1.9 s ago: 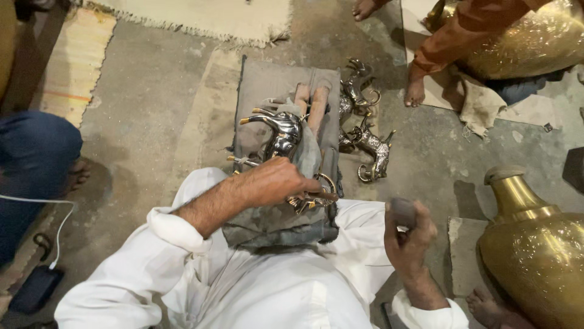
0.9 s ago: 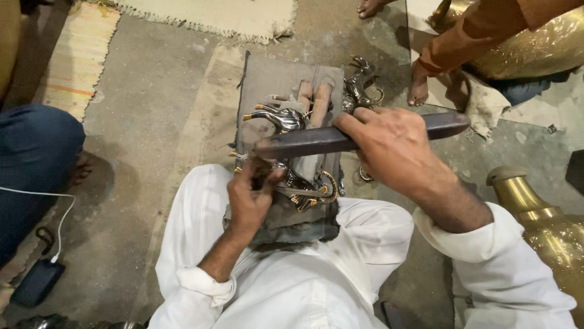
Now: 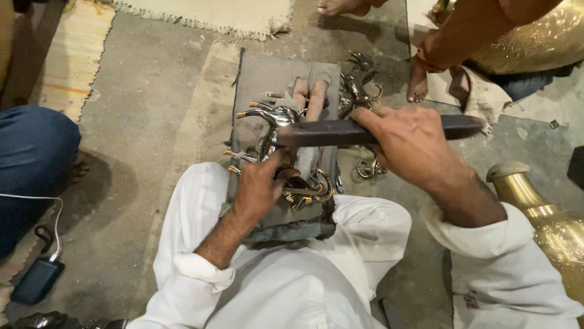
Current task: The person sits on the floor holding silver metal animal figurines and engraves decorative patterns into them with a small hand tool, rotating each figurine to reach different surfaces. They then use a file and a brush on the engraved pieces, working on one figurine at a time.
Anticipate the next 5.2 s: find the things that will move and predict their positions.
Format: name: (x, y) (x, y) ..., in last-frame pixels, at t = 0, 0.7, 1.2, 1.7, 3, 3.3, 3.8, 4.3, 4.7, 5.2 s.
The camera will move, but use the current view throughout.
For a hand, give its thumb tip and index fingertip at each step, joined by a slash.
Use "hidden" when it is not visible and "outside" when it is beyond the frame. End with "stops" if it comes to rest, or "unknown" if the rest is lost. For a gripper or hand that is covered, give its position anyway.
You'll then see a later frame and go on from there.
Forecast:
dark wooden striking stick: (380, 131) (385, 140) (339, 113) (365, 120) (380, 142) (346, 121) (337, 125) (354, 139) (380, 136) (392, 167)
small metal engraving chisel: (281, 161) (285, 158) (267, 170) (265, 168) (283, 173) (263, 176) (262, 185) (273, 168) (300, 161) (285, 158)
left hand: (290, 173)/(290, 158) (289, 169)/(282, 153) (285, 172)/(275, 170) (283, 176)/(274, 167) (287, 178)/(285, 164) (281, 175)/(273, 169) (281, 178)/(273, 175) (285, 170)/(284, 160) (301, 173)/(297, 159) (292, 171)/(286, 154)
right hand: (369, 135)/(361, 122) (386, 152)/(382, 127) (346, 116)/(321, 90) (355, 125)/(341, 111) (379, 146)/(361, 126) (340, 127)/(326, 111) (321, 128)/(315, 114) (356, 154)/(346, 128) (381, 150)/(379, 124) (393, 179)/(388, 156)

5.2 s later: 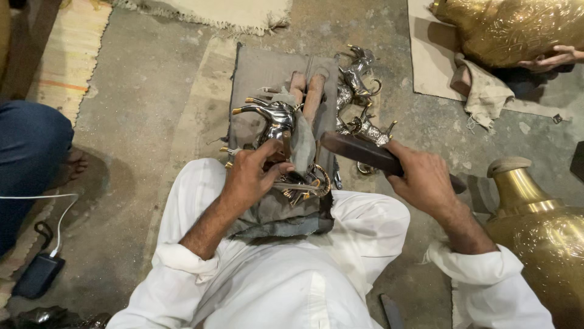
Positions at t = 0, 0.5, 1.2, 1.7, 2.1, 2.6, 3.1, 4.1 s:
dark wooden striking stick: (391, 162) (372, 136) (394, 118) (393, 155) (397, 174) (395, 189) (365, 139) (391, 123)
small metal engraving chisel: (283, 154) (274, 167) (292, 153) (303, 162) (313, 169) (305, 159) (276, 170) (291, 157)
left hand: (290, 166)/(284, 149) (281, 172)/(280, 158) (293, 166)/(290, 149) (304, 173)/(306, 159) (304, 183)/(311, 165) (303, 170)/(308, 155) (291, 173)/(282, 164) (293, 170)/(291, 148)
right hand: (392, 174)/(387, 150) (371, 140)/(356, 122) (390, 128)/(378, 108) (394, 165)/(390, 145) (399, 181)/(396, 160) (394, 200)/(389, 176) (366, 143)/(355, 126) (391, 133)/(380, 115)

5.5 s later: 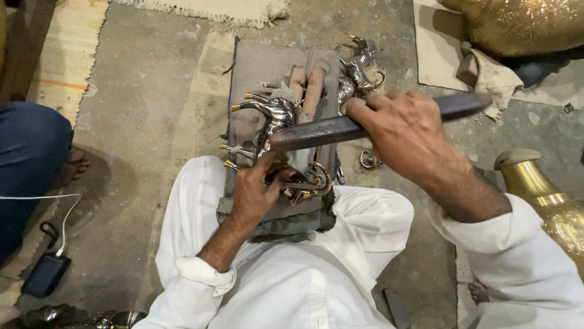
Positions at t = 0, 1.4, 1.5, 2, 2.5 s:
dark wooden striking stick: (380, 121) (400, 172) (418, 154) (379, 166) (342, 112)
small metal engraving chisel: (275, 167) (322, 166) (325, 168) (267, 147) (272, 151)
left hand: (288, 170)/(281, 154) (314, 181)/(318, 166) (314, 183)/(322, 165) (284, 154)/(274, 145) (286, 157)/(275, 147)
right hand: (375, 126)/(360, 113) (402, 177)/(399, 161) (403, 170)/(416, 147) (370, 185)/(374, 161) (350, 124)/(342, 95)

